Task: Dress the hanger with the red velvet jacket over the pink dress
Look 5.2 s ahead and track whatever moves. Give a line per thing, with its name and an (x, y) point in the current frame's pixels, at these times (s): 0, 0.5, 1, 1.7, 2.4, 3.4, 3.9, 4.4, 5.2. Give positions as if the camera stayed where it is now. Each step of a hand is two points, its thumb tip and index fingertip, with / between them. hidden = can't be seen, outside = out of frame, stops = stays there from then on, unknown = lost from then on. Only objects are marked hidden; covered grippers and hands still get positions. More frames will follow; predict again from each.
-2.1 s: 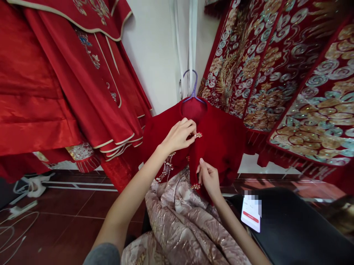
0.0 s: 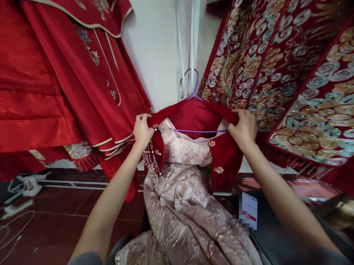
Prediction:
red velvet jacket: (195, 121) (194, 124) (193, 145) (156, 173) stops
left hand: (151, 128)/(151, 116) (152, 125)/(152, 129) (162, 157)/(160, 155) (158, 118)/(160, 117) (169, 139)/(170, 142) (169, 124)/(169, 127) (170, 126)/(170, 128) (163, 126)/(164, 128) (157, 113)/(159, 114)
right hand: (230, 124)/(231, 113) (241, 123)/(239, 119) (226, 147)/(226, 146) (234, 116)/(232, 117) (244, 149)/(242, 152) unknown

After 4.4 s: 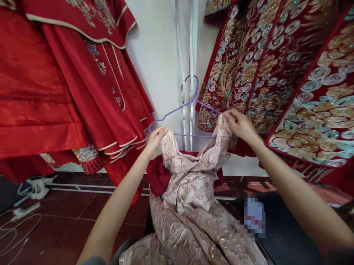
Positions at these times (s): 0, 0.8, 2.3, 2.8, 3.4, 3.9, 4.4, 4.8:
red velvet jacket: (158, 175) (158, 175) (158, 169) (195, 133) (198, 129) (197, 144) (197, 146) (195, 147)
pink brocade dress: (191, 206) (193, 204) (189, 221) stops
left hand: (166, 129)/(166, 131) (160, 117)/(162, 118) (161, 144)/(162, 146) (155, 118)/(155, 119) (156, 127)/(153, 121) (192, 136)/(191, 131) (191, 140)/(187, 136) (191, 141)/(192, 138)
right hand: (225, 115)/(221, 116) (226, 114)/(222, 114) (215, 145)/(216, 145) (241, 125)/(236, 128) (253, 127)/(249, 111) (199, 144)/(196, 129) (200, 138)/(199, 133) (199, 139)/(196, 137)

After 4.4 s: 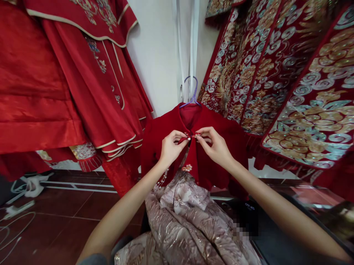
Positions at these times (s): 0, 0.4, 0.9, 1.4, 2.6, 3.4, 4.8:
left hand: (190, 140)/(186, 136) (189, 141)/(191, 138) (192, 140)/(191, 139) (196, 141)/(197, 140) (183, 146)/(196, 154) (174, 153)/(169, 151) (167, 170)/(166, 166)
right hand: (198, 138)/(197, 134) (197, 139)/(194, 137) (195, 138)/(194, 134) (195, 138)/(196, 126) (195, 171)/(195, 160) (180, 158)/(179, 155) (188, 168)/(186, 164)

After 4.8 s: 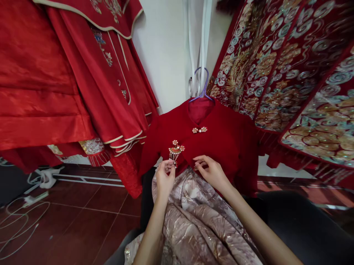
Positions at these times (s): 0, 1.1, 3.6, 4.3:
left hand: (174, 166)/(173, 162) (180, 169)/(180, 166) (166, 176)/(167, 173) (182, 171)/(183, 167)
right hand: (197, 164)/(194, 161) (185, 165)/(184, 165) unknown

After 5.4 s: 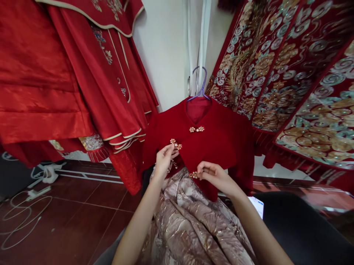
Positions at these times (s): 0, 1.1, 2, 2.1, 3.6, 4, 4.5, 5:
red velvet jacket: (199, 143) (200, 142) (204, 141) (203, 141) (201, 140) (160, 166) stops
pink brocade dress: (192, 219) (192, 219) (192, 219) (192, 219) (192, 219) (195, 194) (194, 197) (194, 198)
left hand: (176, 146)/(176, 145) (183, 140)/(185, 142) (197, 132)/(200, 134) (196, 130)/(200, 132) (163, 157)/(164, 153) (160, 115)/(160, 106) (157, 123)/(156, 127) (174, 132)/(175, 131)
right hand: (197, 175)/(199, 175) (199, 179)/(201, 180) (203, 184)/(202, 183) (204, 173)/(202, 169) (236, 153)/(237, 150) (244, 119)/(245, 115) (252, 118)/(250, 118) (248, 150)/(247, 149)

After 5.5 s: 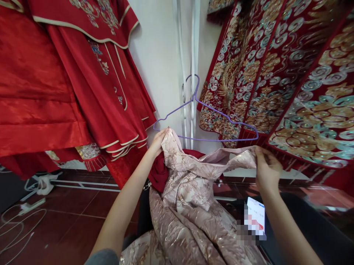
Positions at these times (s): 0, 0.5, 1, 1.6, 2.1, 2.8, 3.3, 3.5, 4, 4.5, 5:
red velvet jacket: (158, 173) (158, 173) (158, 173) (158, 173) (158, 173) (158, 173) (157, 168) (157, 169) (194, 140) (195, 126) (193, 131)
pink brocade dress: (192, 206) (193, 208) (192, 205) (189, 202) stops
left hand: (170, 130)/(170, 131) (169, 129)/(170, 130) (166, 131)/(167, 133) (149, 131)/(150, 133) (167, 113)/(168, 114) (160, 152)/(161, 152) (159, 154)/(160, 155) (160, 151)/(160, 151) (156, 131)/(155, 133) (138, 107)/(138, 108) (159, 134)/(157, 135)
right hand: (256, 150)/(256, 149) (254, 128)/(253, 128) (227, 116)/(224, 118) stops

